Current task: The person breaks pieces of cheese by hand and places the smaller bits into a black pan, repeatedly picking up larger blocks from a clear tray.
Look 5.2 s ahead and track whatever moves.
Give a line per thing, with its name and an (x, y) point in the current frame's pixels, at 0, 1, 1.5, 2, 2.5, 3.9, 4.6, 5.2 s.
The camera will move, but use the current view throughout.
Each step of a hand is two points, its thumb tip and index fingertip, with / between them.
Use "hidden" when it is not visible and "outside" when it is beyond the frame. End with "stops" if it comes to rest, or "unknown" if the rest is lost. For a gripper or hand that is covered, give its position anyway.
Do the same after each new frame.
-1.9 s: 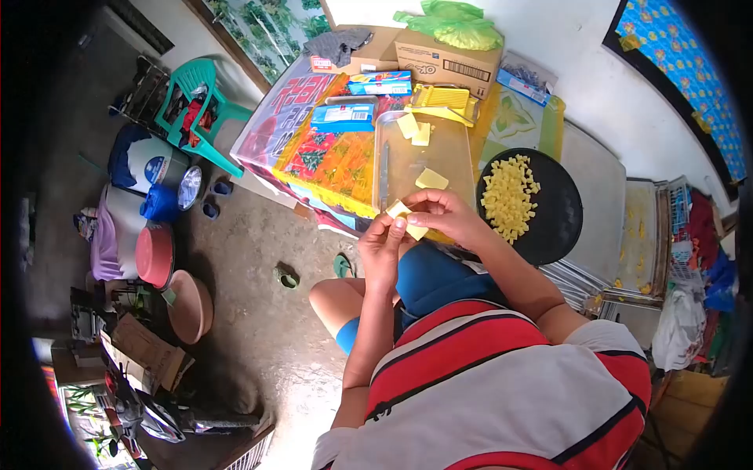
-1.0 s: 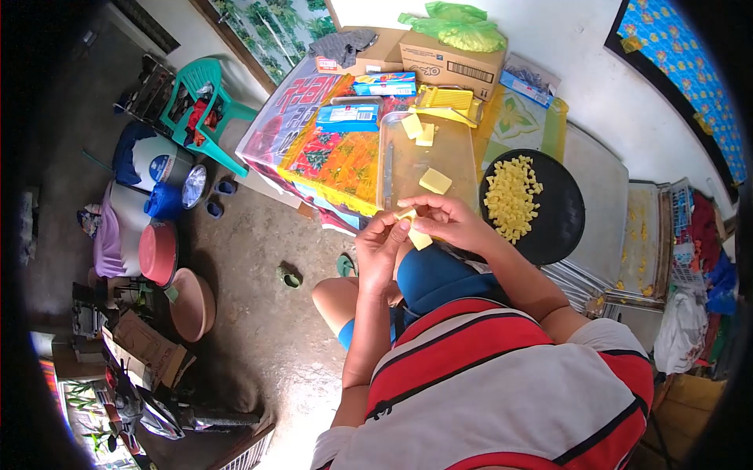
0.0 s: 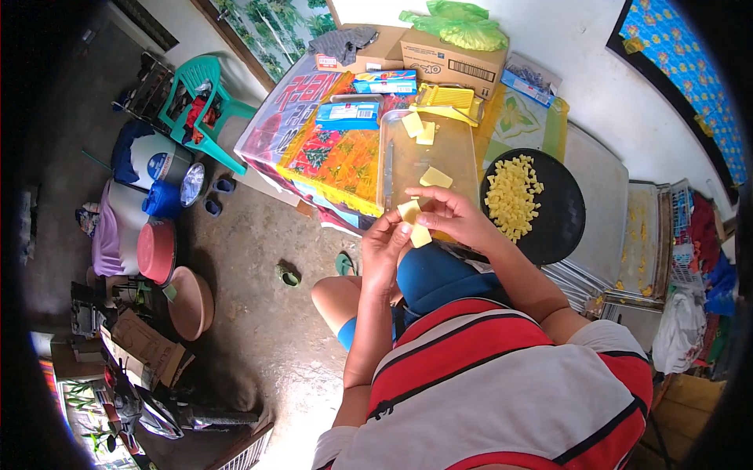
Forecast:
yellow cheese piece: (414, 222) (420, 218) (441, 197) (479, 176) (464, 176) (432, 200) (431, 204) (429, 206)
yellow cheese slice: hidden (407, 221) (403, 204) (440, 174) stops
left hand: (408, 223)/(409, 211) (410, 227)/(412, 210) (409, 212)/(409, 204) (445, 184)/(433, 170) (436, 172)/(435, 170) (425, 199)/(430, 201) (419, 201)/(427, 206) (416, 204)/(425, 210)
right hand: (420, 220)/(407, 194) (428, 223)/(411, 192) (443, 189)/(433, 181) (485, 170)/(484, 155) (477, 179)/(477, 166) (451, 202)/(443, 191) (504, 165)/(504, 158) (517, 161)/(518, 148)

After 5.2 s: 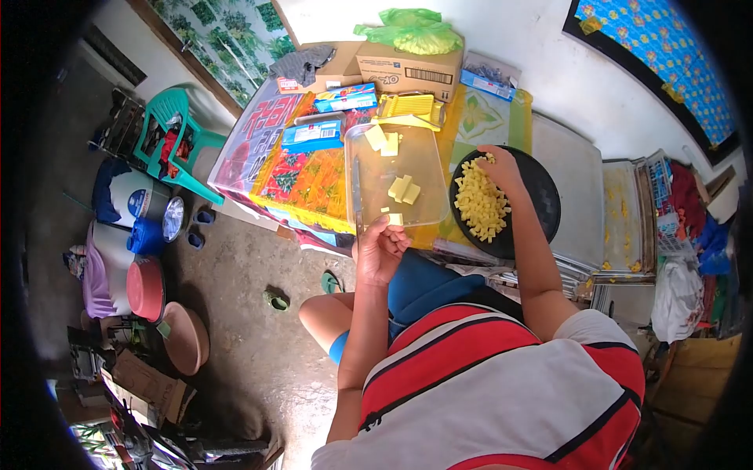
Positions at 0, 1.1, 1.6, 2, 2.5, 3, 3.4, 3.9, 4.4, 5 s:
left hand: (380, 218)/(391, 222) (387, 221)/(394, 221) (389, 222)/(393, 222) (391, 219)/(396, 220) (396, 223)/(400, 223) stops
right hand: (481, 160)/(480, 147) (422, 198)/(415, 190) (489, 157)/(487, 153) (425, 200)/(419, 191) (410, 221)/(403, 210) (414, 222)/(406, 213) (411, 218)/(406, 208) (432, 196)/(426, 190) (488, 161)/(484, 154) (409, 224)/(398, 212)

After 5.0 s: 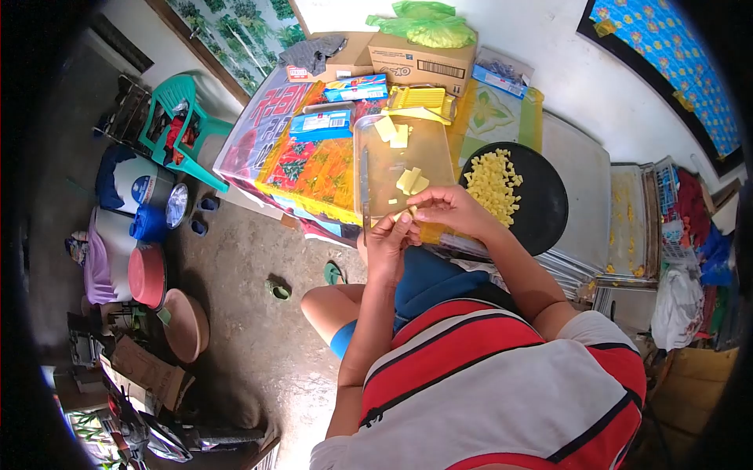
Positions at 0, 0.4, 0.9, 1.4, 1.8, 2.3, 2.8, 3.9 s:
yellow cheese piece: (404, 214) (395, 217) (388, 228) (396, 240) (400, 236) stops
left hand: (405, 216)/(412, 218) (397, 215)/(404, 207) (392, 227)/(392, 224) (390, 233)/(398, 232) (392, 233)/(396, 223) (392, 235)/(395, 226) (393, 233)/(399, 227) (395, 235)/(399, 232)
right hand: (419, 217)/(408, 204) (469, 171)/(468, 165) (498, 168)/(494, 163) (465, 176)/(464, 167) (411, 243)/(401, 222) (408, 242)/(402, 219) (413, 240)/(404, 217) (510, 171)/(504, 168)

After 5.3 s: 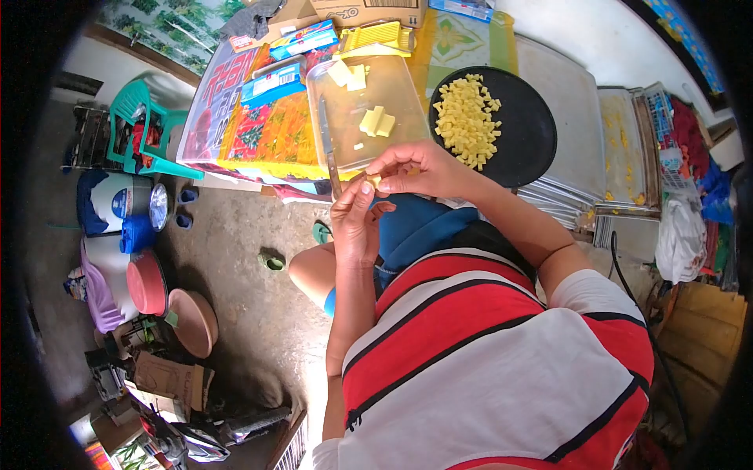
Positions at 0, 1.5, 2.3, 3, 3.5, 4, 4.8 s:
right hand: (386, 189)/(370, 174) (485, 98)/(482, 94) (384, 191)/(373, 172) (479, 99)/(474, 92) (470, 95)/(465, 81) (382, 131)/(368, 125) (369, 128)/(367, 118)

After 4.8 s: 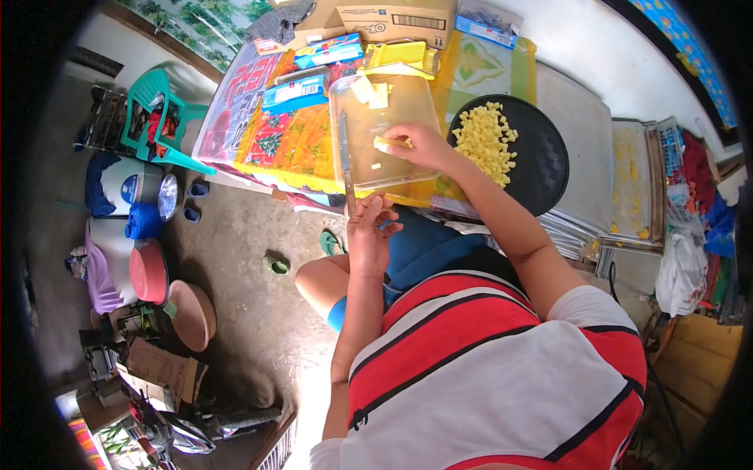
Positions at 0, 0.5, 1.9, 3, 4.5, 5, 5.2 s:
yellow cheese slice: (386, 145) (387, 185) (401, 205) (397, 203) (378, 194) (351, 230) (360, 221)
yellow cheese strip: hidden hidden hidden hidden (367, 214) (336, 235) (350, 230)
left hand: (376, 200)/(381, 194) (389, 192)/(389, 187) (387, 200)/(394, 198) (389, 207)/(388, 196) (361, 207)/(371, 197) (351, 224)/(352, 220) (366, 219)/(366, 210)
right hand: (389, 151)/(387, 140) (396, 199)/(396, 179) (405, 200)/(390, 174) (404, 210)/(386, 177) (391, 187)/(374, 170) (365, 216)/(346, 193) (374, 208)/(358, 183)

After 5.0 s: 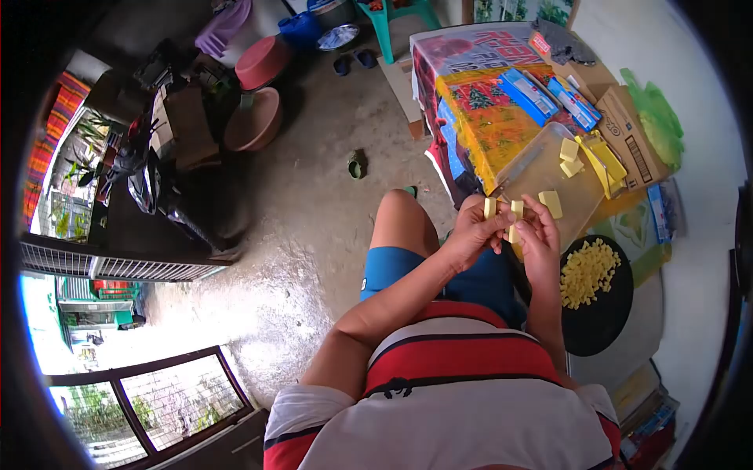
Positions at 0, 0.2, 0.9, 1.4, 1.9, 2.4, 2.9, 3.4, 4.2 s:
yellow cheese slice: (515, 220) (527, 222) (544, 239) (553, 247) (555, 247) (554, 244) (565, 254) (562, 257) (557, 251)
yellow cheese strip: (489, 208) (497, 216) (518, 223) (529, 228) (532, 231) (530, 231) (543, 237) stops
left hand: (510, 215)/(508, 214) (518, 224)/(520, 219) (535, 238)/(533, 234) (544, 243)/(544, 239) (546, 246)/(546, 243) (544, 242)/(543, 241) (557, 251)/(555, 252) (555, 253)/(553, 252) (553, 248)/(551, 247)
right hand: (521, 222)/(525, 195) (531, 225)/(537, 200) (563, 242)/(561, 231) (572, 251)/(572, 238) (592, 254)/(594, 243) (612, 269)/(617, 260) (579, 264)/(582, 247) (573, 263)/(575, 248) (611, 271)/(612, 262)

